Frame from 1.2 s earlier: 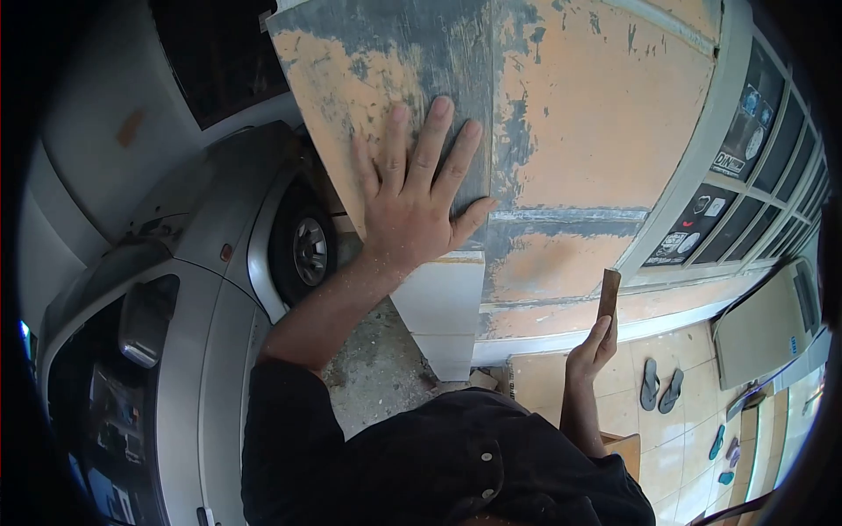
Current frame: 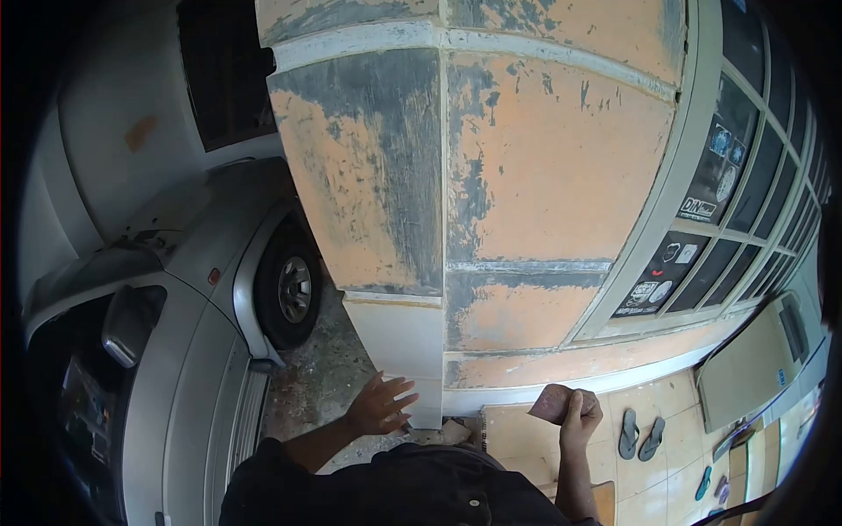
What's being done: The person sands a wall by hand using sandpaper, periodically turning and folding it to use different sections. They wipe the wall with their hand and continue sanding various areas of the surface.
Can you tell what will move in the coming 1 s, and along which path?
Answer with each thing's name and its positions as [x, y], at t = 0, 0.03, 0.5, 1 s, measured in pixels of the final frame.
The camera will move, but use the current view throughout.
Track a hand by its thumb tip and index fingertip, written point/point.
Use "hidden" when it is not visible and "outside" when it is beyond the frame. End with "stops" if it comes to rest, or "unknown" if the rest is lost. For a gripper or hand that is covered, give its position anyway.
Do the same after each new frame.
brown folded sandpaper: [551, 404] [548, 408] [486, 422] [411, 436]
left hand: [404, 412]/[409, 390] [393, 418]/[395, 396] [323, 454]/[319, 444] [308, 441]/[314, 434]
right hand: [576, 393]/[569, 399] [573, 397]/[565, 403] [514, 412]/[503, 417] [418, 446]/[421, 438]

